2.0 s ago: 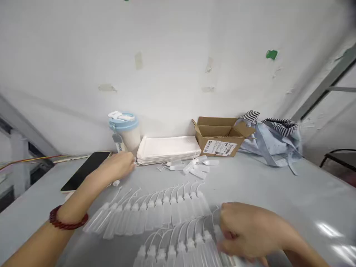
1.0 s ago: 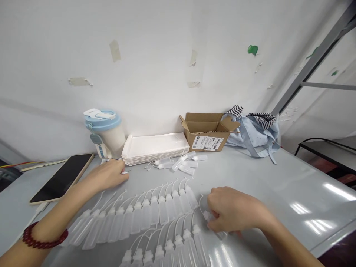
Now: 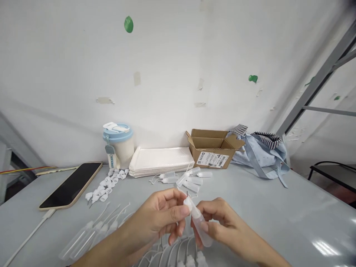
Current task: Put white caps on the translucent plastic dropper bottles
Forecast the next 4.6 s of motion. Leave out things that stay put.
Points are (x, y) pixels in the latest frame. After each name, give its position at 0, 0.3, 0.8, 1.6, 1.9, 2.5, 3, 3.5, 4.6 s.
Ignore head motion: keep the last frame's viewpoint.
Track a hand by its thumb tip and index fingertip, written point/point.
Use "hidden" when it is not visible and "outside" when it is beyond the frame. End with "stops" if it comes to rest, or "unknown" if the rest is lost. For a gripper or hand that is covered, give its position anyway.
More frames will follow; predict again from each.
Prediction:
translucent dropper bottle: (202, 227) (197, 230) (193, 226) (194, 236) (191, 234) (193, 232) (192, 229) (189, 226) (193, 218)
white needle cap: (187, 202) (191, 207) (185, 206) (181, 218) (180, 218) (180, 220) (179, 221) (176, 227) (181, 216)
left hand: (194, 205)/(190, 206) (197, 208)/(196, 212) (187, 207)/(186, 210) (183, 222)/(181, 222) (183, 215)/(170, 227) (182, 224)/(176, 233) (184, 218)/(173, 241) (181, 207)/(170, 232) (182, 212)/(169, 232)
right hand: (196, 225)/(196, 240) (192, 226)/(188, 241) (196, 220)/(184, 234) (198, 226)/(182, 244) (193, 224)/(181, 244) (193, 222)/(181, 238) (190, 215)/(181, 231) (189, 208)/(187, 229) (189, 219)/(183, 214)

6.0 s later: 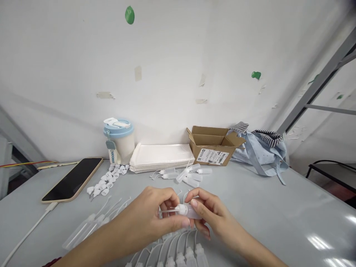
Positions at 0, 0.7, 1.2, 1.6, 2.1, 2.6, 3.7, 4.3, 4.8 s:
translucent dropper bottle: (192, 212) (193, 205) (192, 214) (195, 207) (193, 220) (191, 204) (162, 179) (170, 182) (170, 182)
white needle cap: (180, 209) (180, 205) (181, 215) (184, 206) (184, 219) (182, 203) (154, 180) (162, 180) (162, 180)
left hand: (184, 215)/(176, 218) (182, 208)/(163, 223) (180, 217)/(164, 232) (185, 206)/(176, 220) (182, 224)/(174, 236) (181, 202)/(166, 222) (157, 180)/(153, 189) (148, 180)/(153, 172) unknown
right hand: (191, 196)/(186, 203) (186, 212)/(186, 204) (188, 210)/(188, 220) (188, 211)/(183, 213) (192, 208)/(203, 228) (194, 200)/(190, 214) (196, 184)/(199, 200) (192, 202)/(201, 208) (201, 206)/(209, 209)

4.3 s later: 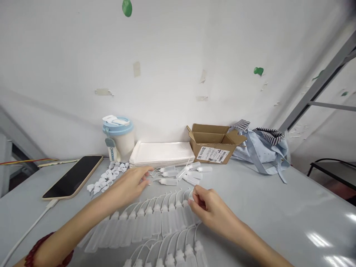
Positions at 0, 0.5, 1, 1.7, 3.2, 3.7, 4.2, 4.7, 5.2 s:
translucent dropper bottle: (195, 211) (195, 211) (195, 210) (195, 208) (192, 201) (187, 205) (190, 201) (190, 209) (190, 215)
white needle cap: hidden hidden hidden (131, 170) (182, 191) (183, 194) (182, 191) (182, 197) (181, 203)
right hand: (192, 200)/(200, 206) (201, 204)/(208, 207) (196, 211)/(207, 212) (196, 214)/(203, 212) (188, 208)/(181, 209) (188, 209)/(178, 210) (192, 203)/(180, 206) (193, 204)/(184, 221) (192, 203)/(187, 227)

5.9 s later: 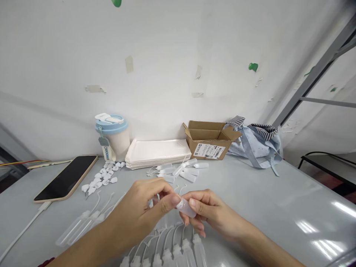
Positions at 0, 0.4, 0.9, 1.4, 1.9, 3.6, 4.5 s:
translucent dropper bottle: (187, 208) (186, 203) (187, 194) (187, 195) (187, 196) (203, 160) (202, 167)
white needle cap: (177, 202) (177, 200) (174, 192) (174, 196) (175, 197) (197, 157) (195, 167)
left hand: (179, 194)/(175, 211) (179, 194)/(167, 217) (177, 194)/(174, 205) (174, 195)/(166, 218) (177, 199)/(171, 212) unknown
right hand: (189, 199)/(179, 217) (187, 199)/(175, 203) (189, 191)/(181, 194) (189, 196)/(181, 193) (192, 193)/(184, 198) (208, 160)/(207, 161) (188, 189)/(200, 196)

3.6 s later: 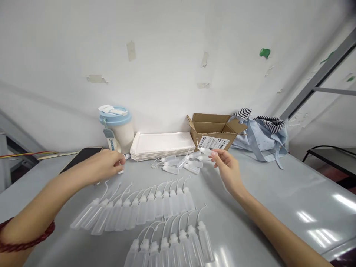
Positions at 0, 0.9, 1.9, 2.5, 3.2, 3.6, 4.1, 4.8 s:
white needle cap: (201, 149) (200, 159) stops
translucent dropper bottle: (189, 199) (189, 199) (189, 196) (191, 193) (194, 188) (194, 186) (196, 176) (194, 186)
white needle cap: hidden (134, 175) (136, 175) (137, 175) (137, 175) (137, 175) (146, 173) (175, 185)
right hand: (212, 152)/(211, 153) (192, 180)/(205, 186) (187, 191)/(192, 190) (188, 189)/(186, 186) (192, 190)/(186, 184) (193, 187)/(185, 181) (193, 175)/(188, 171) (194, 181)/(188, 181)

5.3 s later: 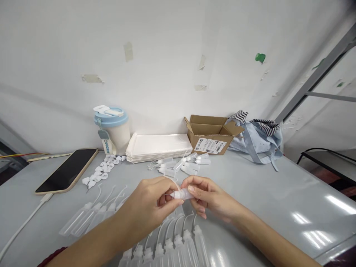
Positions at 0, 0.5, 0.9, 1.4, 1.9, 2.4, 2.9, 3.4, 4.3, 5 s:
translucent dropper bottle: (186, 194) (188, 200) (194, 196) (198, 203) (200, 209) (201, 207) (198, 206) (187, 192) (188, 193) (170, 164)
white needle cap: (176, 194) (180, 200) (183, 194) (186, 199) (186, 203) (188, 200) (186, 200) (176, 191) (179, 194) (162, 166)
left hand: (180, 198)/(177, 201) (183, 203)/(185, 207) (184, 198)/(191, 196) (185, 201)/(190, 207) (180, 204)/(189, 210) (187, 202)/(189, 204) (187, 199)/(187, 206) (177, 192)/(177, 199) (177, 199)/(172, 208) (151, 166)/(153, 159)
right hand: (188, 187)/(183, 191) (184, 196)/(180, 204) (191, 192)/(190, 200) (190, 198)/(194, 213) (192, 200)/(192, 216) (193, 199)/(194, 213) (191, 194)/(190, 206) (188, 187)/(181, 195) (190, 186)/(181, 196) (202, 161)/(197, 156)

